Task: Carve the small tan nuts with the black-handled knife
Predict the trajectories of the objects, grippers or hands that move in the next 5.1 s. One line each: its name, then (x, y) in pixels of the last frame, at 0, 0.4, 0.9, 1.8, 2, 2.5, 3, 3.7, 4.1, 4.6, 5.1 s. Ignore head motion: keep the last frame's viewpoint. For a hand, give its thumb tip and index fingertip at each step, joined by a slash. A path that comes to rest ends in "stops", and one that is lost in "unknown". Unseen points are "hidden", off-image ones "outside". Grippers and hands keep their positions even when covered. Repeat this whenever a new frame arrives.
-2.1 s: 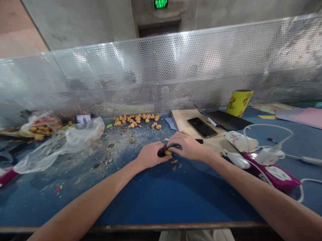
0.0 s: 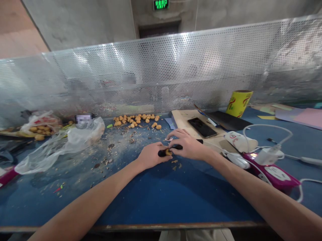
small tan nut: (169, 153) (169, 152) (168, 152) (167, 150) (166, 148) (165, 146) (167, 146) (167, 150) (167, 152) (167, 154) (167, 150)
black-handled carving knife: (176, 147) (176, 146) (175, 149) (179, 145) (179, 146) (176, 140) (176, 142) (175, 148) stops
left hand: (173, 157)/(170, 152) (173, 158)/(170, 151) (172, 157)/(169, 152) (169, 156)/(169, 147) (168, 155)/(167, 146) (166, 153)/(164, 144) (167, 153)/(166, 144) (166, 155)/(169, 146) (165, 158)/(173, 152) (166, 157)/(175, 153) (166, 152)/(173, 153)
right hand: (172, 148)/(170, 150) (172, 148)/(171, 150) (171, 149)/(172, 151) (177, 148)/(172, 147) (177, 150)/(172, 147) (173, 141)/(174, 142) (172, 142)/(169, 146) (168, 152)/(165, 146) (168, 155)/(161, 144) (169, 157)/(160, 143) (169, 153)/(162, 143)

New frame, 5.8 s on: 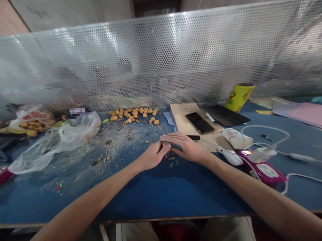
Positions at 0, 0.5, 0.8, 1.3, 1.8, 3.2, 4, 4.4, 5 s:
black-handled carving knife: (175, 145) (178, 144) (176, 144) (173, 143) (178, 139) (176, 143) stops
right hand: (170, 148)/(161, 139) (173, 147)/(165, 138) (171, 147)/(164, 138) (170, 147)/(163, 137) (175, 139)/(168, 137) (174, 146)/(167, 141) (174, 146)/(167, 141) (174, 147)/(166, 142) (173, 147)/(164, 141)

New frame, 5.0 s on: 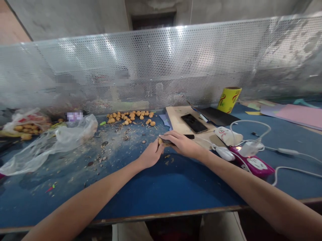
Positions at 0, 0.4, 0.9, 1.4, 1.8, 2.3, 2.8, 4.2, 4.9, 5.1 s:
right hand: (168, 144)/(160, 138) (168, 144)/(160, 138) (167, 143)/(159, 138) (167, 143)/(160, 139) (172, 136)/(164, 134) (168, 143)/(161, 140) (165, 146)/(159, 138) stops

